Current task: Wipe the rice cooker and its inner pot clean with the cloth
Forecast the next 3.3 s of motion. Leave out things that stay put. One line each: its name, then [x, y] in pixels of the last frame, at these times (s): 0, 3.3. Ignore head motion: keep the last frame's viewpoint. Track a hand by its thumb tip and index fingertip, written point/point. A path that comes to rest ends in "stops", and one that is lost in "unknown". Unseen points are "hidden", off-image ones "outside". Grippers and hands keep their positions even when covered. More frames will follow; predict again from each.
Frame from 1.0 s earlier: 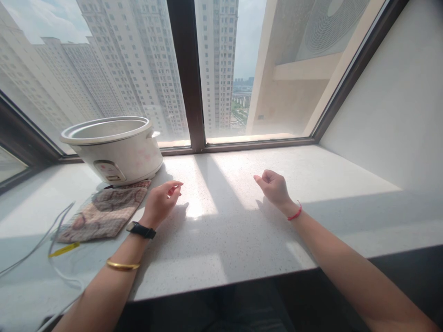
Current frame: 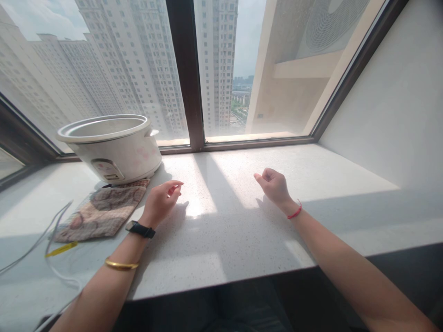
pink checked cloth: [105, 212] [194, 202]
right hand: [256, 174]/[269, 183] [222, 205]/[214, 200]

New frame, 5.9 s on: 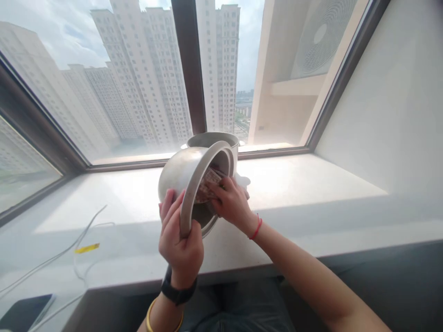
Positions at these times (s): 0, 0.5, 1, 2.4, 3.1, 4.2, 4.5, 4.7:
metal inner pot: [196, 186] [204, 185] [210, 193] [214, 196] [218, 194] [212, 202] [219, 201] [214, 202]
pink checked cloth: [209, 185] [211, 230] [243, 188] [245, 207] [244, 215] [249, 208] [249, 218] [241, 224]
left hand: [192, 217]/[194, 200] [198, 217]/[200, 197] [190, 215]/[184, 195] [187, 192]/[194, 169] [190, 209]/[170, 196] [182, 201]/[174, 175] [199, 233]/[169, 214] [196, 229]/[169, 212]
right hand: [215, 196]/[208, 184] [189, 212]/[183, 213] [223, 199]/[223, 197] [232, 239]/[220, 222] [220, 240]/[214, 221] [236, 239]/[226, 226] [230, 246]/[218, 229] [222, 252]/[215, 233]

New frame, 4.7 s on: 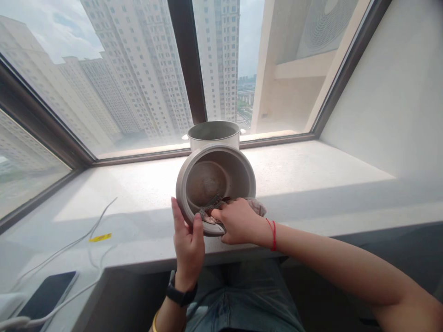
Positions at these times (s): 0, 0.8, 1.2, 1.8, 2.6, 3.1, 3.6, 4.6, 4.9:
metal inner pot: [215, 188] [221, 191] [228, 194] [224, 192] [218, 191] [221, 183] [223, 196] [217, 190] [206, 192]
pink checked cloth: [242, 208] [261, 172] [239, 156] [183, 182] [242, 180] [185, 211] [249, 209] [245, 232] [244, 199]
left hand: [199, 214]/[172, 198] [192, 188]/[184, 170] [194, 182]/[188, 169] unknown
right hand: [224, 234]/[217, 218] [237, 185]/[234, 190] [211, 174]/[205, 174] [192, 189]/[183, 176] [246, 182]/[243, 170] [190, 223]/[185, 217] [219, 224]/[217, 224] [217, 223]/[214, 225] [247, 197]/[238, 195]

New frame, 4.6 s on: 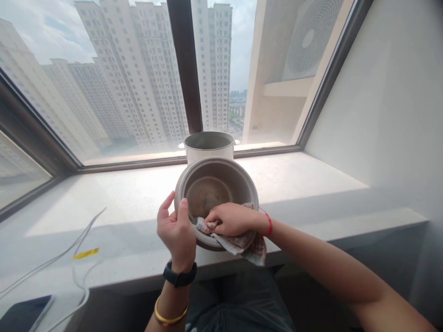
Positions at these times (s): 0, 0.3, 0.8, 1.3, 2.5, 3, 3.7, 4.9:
metal inner pot: [215, 199] [203, 201] [216, 203] [217, 200] [222, 197] [222, 179] [188, 186] [204, 189]
pink checked cloth: [242, 242] [240, 208] [269, 198] [275, 192] [230, 148] [227, 161] [222, 186] [219, 215]
left hand: [186, 199]/[172, 194] [175, 199]/[163, 193] [181, 203]/[163, 189] [216, 242]/[220, 250] [198, 223]/[196, 238] [173, 223]/[196, 213] [165, 215]/[184, 201] [169, 200]/[197, 193]
right hand: [214, 233]/[210, 236] [243, 206]/[234, 204] [256, 197]/[254, 184] [262, 190]/[262, 172] [228, 150]/[225, 155] unknown

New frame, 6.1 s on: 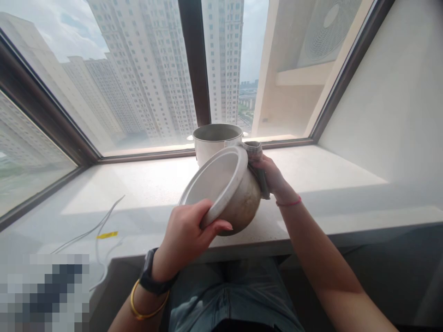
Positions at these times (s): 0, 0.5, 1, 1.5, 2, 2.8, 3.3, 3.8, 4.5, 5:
white rice cooker body: [216, 140] [216, 140] [216, 140] [216, 140] [216, 140] [218, 148] [215, 150] [204, 150] [208, 158] [211, 159]
metal inner pot: [222, 191] [214, 186] [223, 193] [288, 156] [285, 152] [279, 146] stops
pink checked cloth: [256, 164] [272, 201] [277, 206] [277, 206] [277, 206] [277, 206] [277, 206] [277, 206] [276, 203] [222, 167]
left hand: [229, 220]/[213, 224] [209, 213]/[211, 223] [215, 219]/[215, 230] [206, 195]/[207, 178] [204, 204]/[208, 193] unknown
right hand: [250, 163]/[245, 156] [270, 185]/[266, 185] [276, 173]/[273, 175] [316, 161]/[321, 158] unknown

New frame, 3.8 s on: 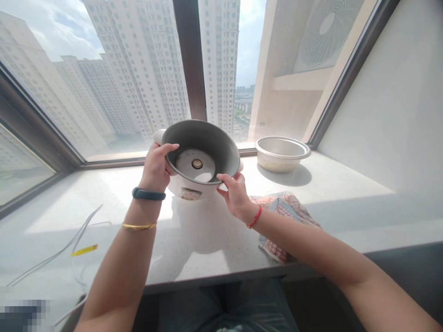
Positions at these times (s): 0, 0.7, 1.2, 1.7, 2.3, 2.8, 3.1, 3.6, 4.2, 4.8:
white rice cooker body: [199, 160] [203, 172] [207, 175] [215, 179] [214, 179] [215, 181] [217, 182] [213, 179] [212, 183] [212, 182]
pink checked cloth: [285, 221] [280, 218] [221, 180] [212, 210] [227, 218] [230, 153] [202, 176] [204, 214] [222, 173] [205, 169]
left hand: [176, 148]/[169, 144] [175, 174]/[171, 157] [184, 179]/[179, 161] [194, 183]/[189, 165] [193, 184]/[187, 164] [192, 186]/[186, 163] [196, 182]/[187, 160] [192, 174]/[183, 162] [192, 178]/[180, 162] [191, 181]/[178, 163]
right hand: [218, 175]/[227, 172] [279, 221]/[271, 205] [235, 188]/[223, 178] [209, 206]/[205, 206] [223, 213]/[216, 208] [224, 161]/[218, 163] [204, 164]/[195, 152] [185, 207]/[179, 194] [225, 167]/[221, 159] [213, 168]/[210, 163]

